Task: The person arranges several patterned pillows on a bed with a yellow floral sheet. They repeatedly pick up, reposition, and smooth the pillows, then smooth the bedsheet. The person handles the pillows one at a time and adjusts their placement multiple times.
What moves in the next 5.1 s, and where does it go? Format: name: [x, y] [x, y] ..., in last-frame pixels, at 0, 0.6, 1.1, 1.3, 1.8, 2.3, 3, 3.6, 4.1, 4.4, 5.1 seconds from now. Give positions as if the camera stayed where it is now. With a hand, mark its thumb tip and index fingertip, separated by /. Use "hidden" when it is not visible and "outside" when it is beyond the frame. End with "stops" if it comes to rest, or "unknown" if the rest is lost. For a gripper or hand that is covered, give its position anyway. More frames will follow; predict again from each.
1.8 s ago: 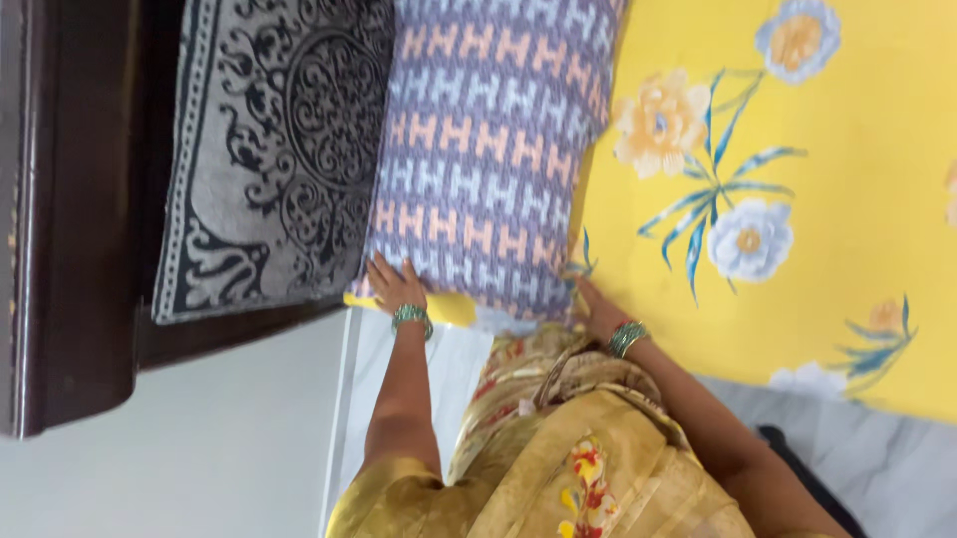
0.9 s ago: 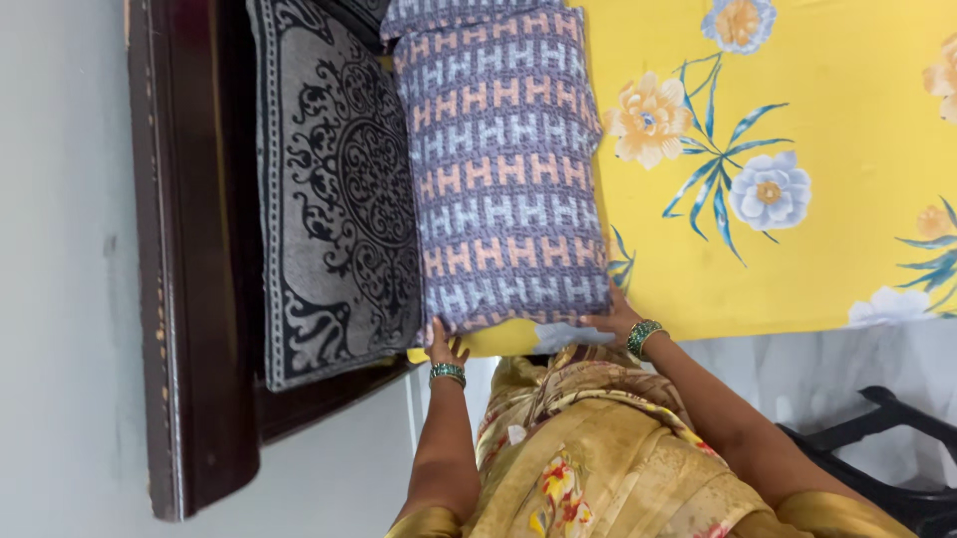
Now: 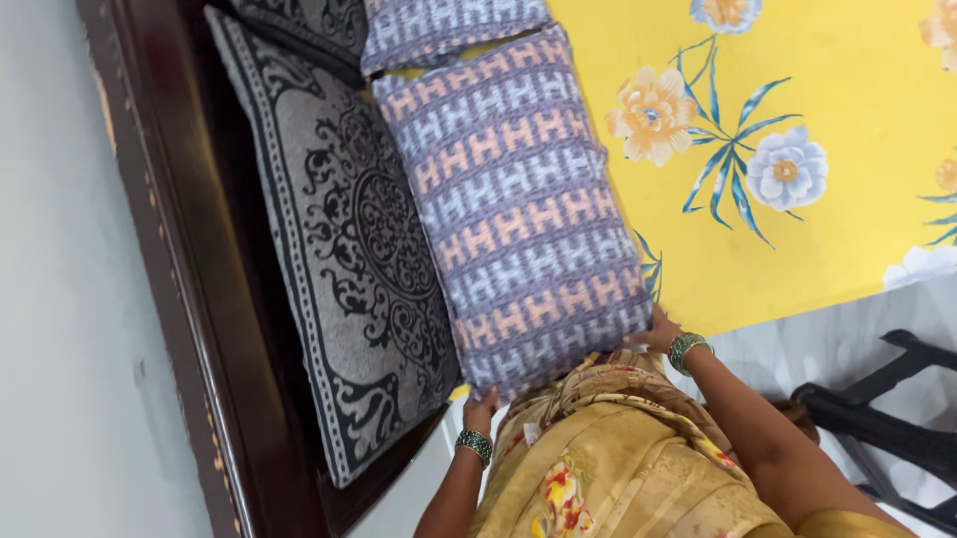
purple H-patterned pillow: [452, 27] [452, 27] [452, 27] [452, 27] outside outside outside outside outside outside outside
left hand: [497, 381]/[491, 391] [512, 220]/[489, 200] [471, 152]/[442, 134] [474, 153]/[444, 137] [472, 152]/[444, 136] [476, 154]/[447, 138] [475, 154]/[447, 137] [394, 43]/[362, 44] [413, 85]/[397, 86] [472, 129]/[443, 110] [491, 171]/[469, 150]
right hand: [621, 338]/[639, 297] [600, 156]/[601, 155] [583, 114]/[587, 111] [509, 84]/[504, 79] [468, 24]/[454, 55] [491, 50]/[490, 69] [500, 25]/[501, 66] [486, 62]/outside [503, 81]/[510, 23] [504, 77]/[512, 19] [500, 157]/[496, 127]

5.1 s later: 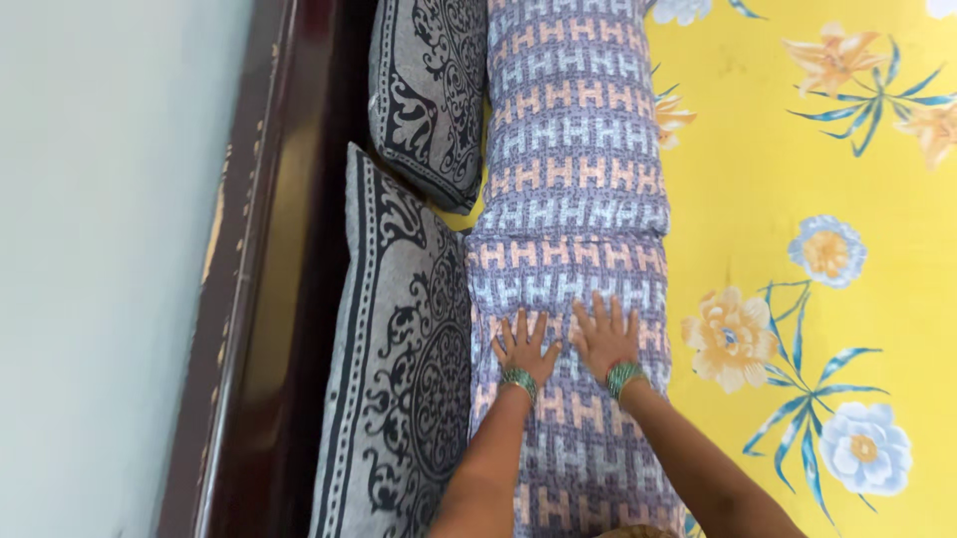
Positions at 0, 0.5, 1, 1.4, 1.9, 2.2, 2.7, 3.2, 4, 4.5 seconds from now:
left hand: [560, 345]/[543, 313] [525, 473]/[501, 430] outside [583, 532]/[569, 471] outside outside outside/[577, 457] outside/[519, 509] [578, 507]/[550, 438] [578, 470]/[535, 421]
right hand: [574, 334]/[579, 302] [583, 495]/[580, 455] outside [582, 499]/[577, 460] outside/[623, 513] outside [570, 519]/[580, 453] outside/[640, 513] [579, 469]/[573, 432] [572, 429]/[564, 395]

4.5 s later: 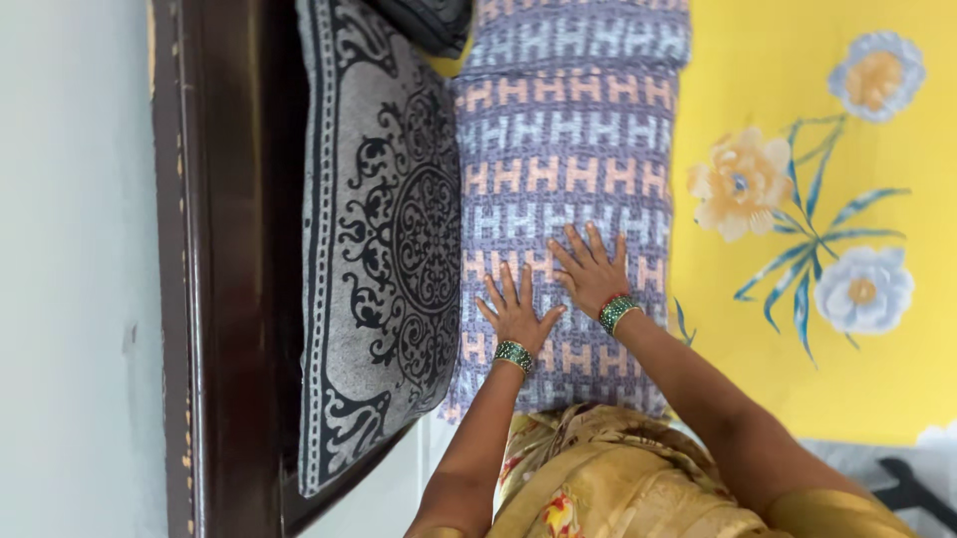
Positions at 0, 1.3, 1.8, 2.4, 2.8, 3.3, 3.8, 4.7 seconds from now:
purple H-patterned pillow: [562, 236] [569, 237] [557, 246] [577, 235] [569, 231] [591, 241] [590, 215] [581, 215]
grey cushion with black ornate pattern: [383, 239] [390, 236] [367, 265] [355, 258] [357, 264] [375, 258] [401, 240] [398, 247]
left hand: [565, 309]/[525, 266] [374, 241]/[298, 230] [328, 280]/[287, 276] [278, 279]/[233, 308] [274, 289]/[231, 315] [302, 294]/[272, 316] [355, 256]/[323, 244] [495, 366]/[474, 363]
right hand: [561, 272]/[554, 240] [628, 285]/[673, 250] [588, 284]/[626, 267] [599, 282]/[642, 284] [634, 211]/[643, 203] [630, 230]/[632, 228] [658, 221]/[653, 219] [640, 221]/[668, 210]

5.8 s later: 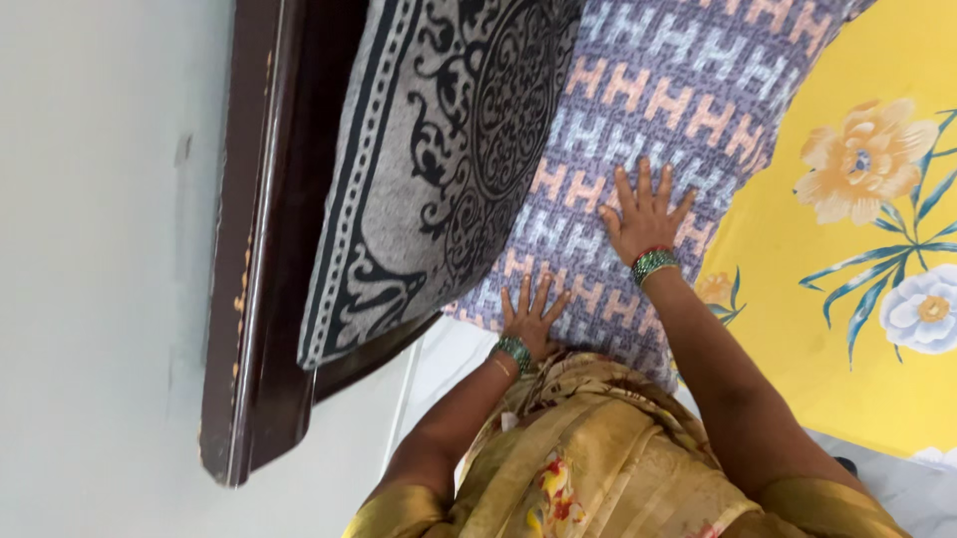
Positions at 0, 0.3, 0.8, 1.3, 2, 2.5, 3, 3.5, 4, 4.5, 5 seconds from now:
grey cushion with black ornate pattern: [449, 127] [449, 127] [449, 127] [460, 113] [396, 82] [389, 98] [389, 98] [413, 104] [456, 96] [469, 118] [444, 147]
left hand: [550, 342]/[566, 293] [552, 315]/[546, 292] [535, 346]/[508, 313] [473, 36]/outside [295, 36]/[189, 29] [251, 32]/outside [251, 26]/outside [302, 43]/[232, 26] [413, 38]/[356, 27] [442, 20]/outside [442, 226]/[368, 156]
right hand: [604, 210]/[620, 172] [622, 234]/[638, 194] [638, 291]/[682, 255] [654, 266]/[710, 231] [601, 210]/[602, 191] [495, 128]/[490, 121] [481, 126]/[473, 112] [480, 108]/[473, 84] [554, 188]/[551, 152] [574, 226]/[571, 191] [656, 284]/[667, 281]

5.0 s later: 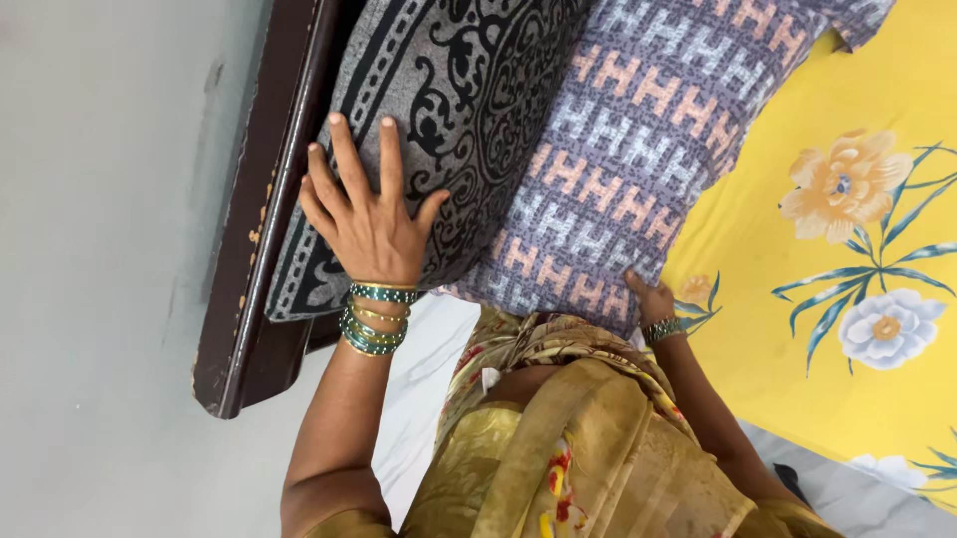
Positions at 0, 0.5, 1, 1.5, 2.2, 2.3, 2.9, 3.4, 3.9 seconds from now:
grey cushion with black ornate pattern: [449, 120] [454, 96] [454, 96] [454, 96] [460, 64] [462, 63] [486, 29] stops
left hand: [444, 195]/[384, 118] [483, 213]/[502, 168] [563, 307]/[589, 295] [547, 272]/[550, 216] [502, 281]/[510, 233] [495, 279]/[492, 230] [559, 268]/[548, 213] [536, 261]/[511, 203] [530, 264]/[514, 217]
right hand: [630, 271]/[640, 269] [668, 250]/[718, 229] [612, 141]/[635, 105] [563, 78]/[587, 30] [430, 49]/outside [419, 46]/outside [606, 114]/[627, 83] [585, 68]/[607, 28] outside

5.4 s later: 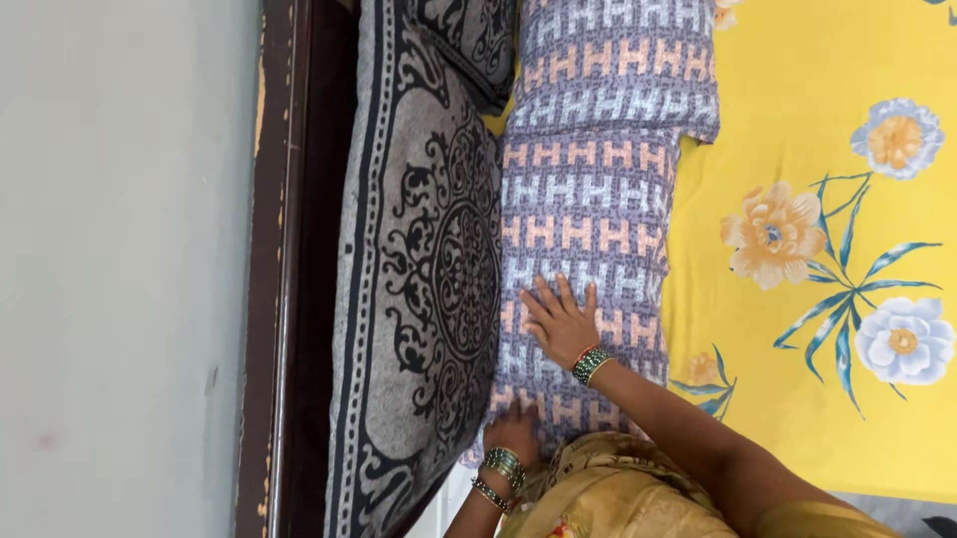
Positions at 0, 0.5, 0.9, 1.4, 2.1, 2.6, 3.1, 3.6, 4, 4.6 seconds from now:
purple H-patterned pillow: [616, 64] [616, 64] [616, 64] outside [615, 16] [606, 19] [594, 23] stops
grey cushion with black ornate pattern: [471, 42] [471, 42] [471, 42] outside outside outside outside [439, 10] [443, 18] outside
left hand: [546, 434]/[531, 406] [568, 278]/[551, 245] [541, 141]/[528, 113] outside outside outside outside outside outside outside
right hand: [529, 323]/[523, 292] [556, 254]/[554, 225] [549, 227]/[549, 198] [594, 97]/[619, 118] [592, 88]/[585, 96] [554, 117]/[558, 133] [555, 135]/[574, 161] [517, 33]/outside [507, 39]/outside [529, 145]/[531, 89]

